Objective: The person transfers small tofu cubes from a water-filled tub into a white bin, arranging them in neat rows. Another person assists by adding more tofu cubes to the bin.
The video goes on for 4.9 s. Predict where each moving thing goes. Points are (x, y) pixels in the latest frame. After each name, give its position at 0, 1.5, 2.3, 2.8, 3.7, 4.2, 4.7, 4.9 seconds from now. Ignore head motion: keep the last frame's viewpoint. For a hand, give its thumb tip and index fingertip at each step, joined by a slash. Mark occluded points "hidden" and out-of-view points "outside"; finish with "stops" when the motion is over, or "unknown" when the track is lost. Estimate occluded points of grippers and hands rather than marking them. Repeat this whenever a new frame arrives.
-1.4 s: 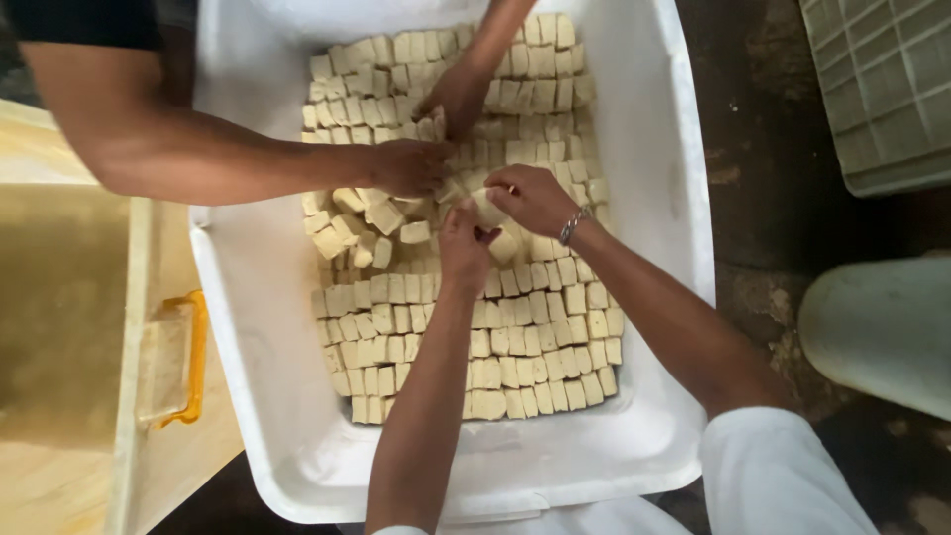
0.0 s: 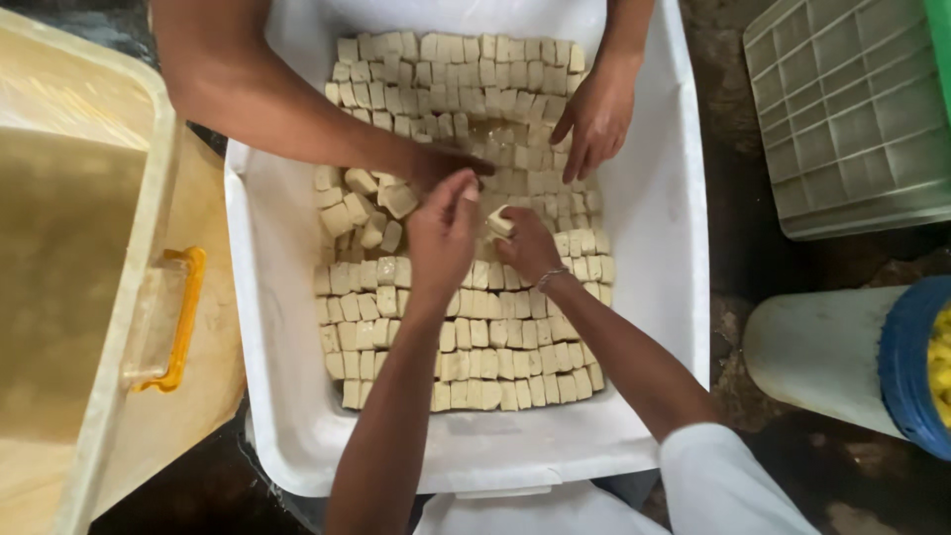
pale tofu cube: (501, 223) (481, 258) hidden hidden hidden hidden hidden hidden
pale tofu cube: hidden hidden hidden hidden (392, 229) (457, 231) (456, 252) (448, 252)
left hand: (468, 194)/(469, 177) (463, 256)/(464, 239) (506, 266)/(510, 245) (496, 257)/(485, 245) (401, 238)/(389, 216) (467, 240)/(460, 224) (446, 259)/(446, 247) (445, 258)/(444, 247)
right hand: (494, 238)/(503, 209) (514, 259)/(479, 246) (522, 266)/(522, 250) (525, 232)/(512, 224) (488, 244)/(471, 241) (467, 257)/(457, 221) (475, 246)/(462, 233) (461, 227)/(448, 218)

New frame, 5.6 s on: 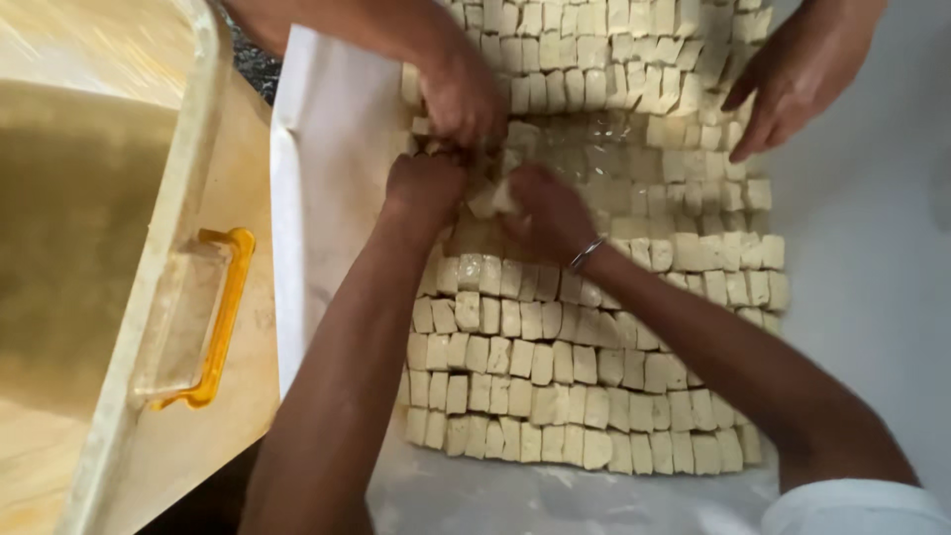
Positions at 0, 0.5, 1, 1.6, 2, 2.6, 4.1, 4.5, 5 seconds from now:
pale tofu cube: hidden (484, 217) (504, 239) hidden hidden hidden hidden hidden hidden
left hand: (445, 216)/(454, 192) (488, 181)/(500, 208) (484, 255)/(481, 232) (526, 257)/(524, 236) (495, 250)/(490, 241) (428, 198)/(420, 191) (413, 161)/(415, 160) (407, 160)/(405, 158) (431, 224)/(427, 205)
right hand: (500, 217)/(513, 193) (450, 229)/(453, 210) (519, 254)/(499, 222) (521, 261)/(511, 227) (529, 207)/(513, 183) (460, 251)/(468, 229) (434, 151)/(443, 145) (419, 154)/(428, 136) (417, 166)/(421, 132)

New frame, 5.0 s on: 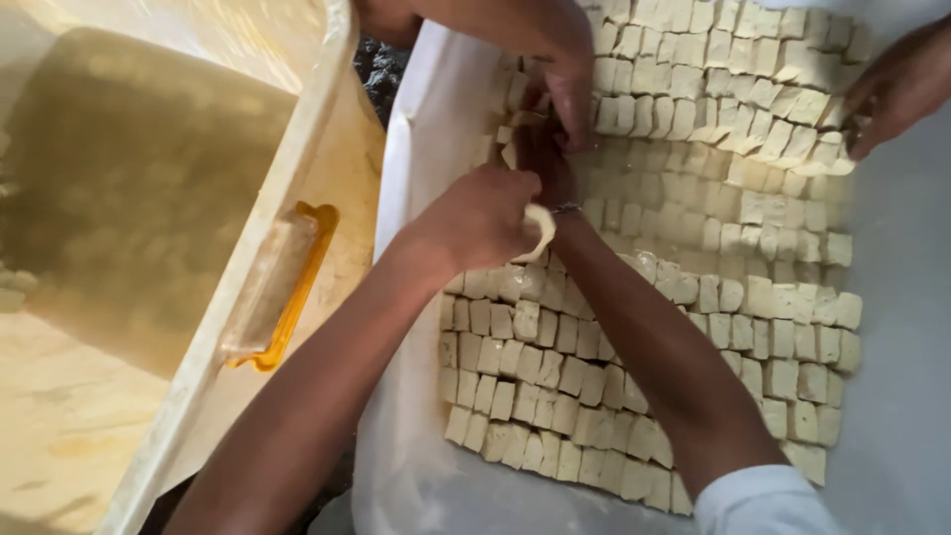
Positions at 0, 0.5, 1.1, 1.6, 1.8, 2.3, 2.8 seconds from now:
pale tofu cube: (538, 230) (521, 173) (503, 159) hidden hidden hidden hidden
small stack of tofu cubes: hidden (590, 180) (533, 162) hidden hidden hidden hidden
left hand: (529, 228)/(525, 208) (517, 122)/(533, 141) (493, 97)/(523, 148) (487, 117)/(476, 100) (480, 136)/(488, 142) (504, 100)/(507, 82) (492, 127)/(489, 115)
right hand: (505, 169)/(515, 135) (568, 208)/(615, 163) (519, 210)/(550, 150) (486, 247)/(472, 222) (486, 253)/(480, 248) (503, 153)/(511, 142) (591, 137)/(589, 108)

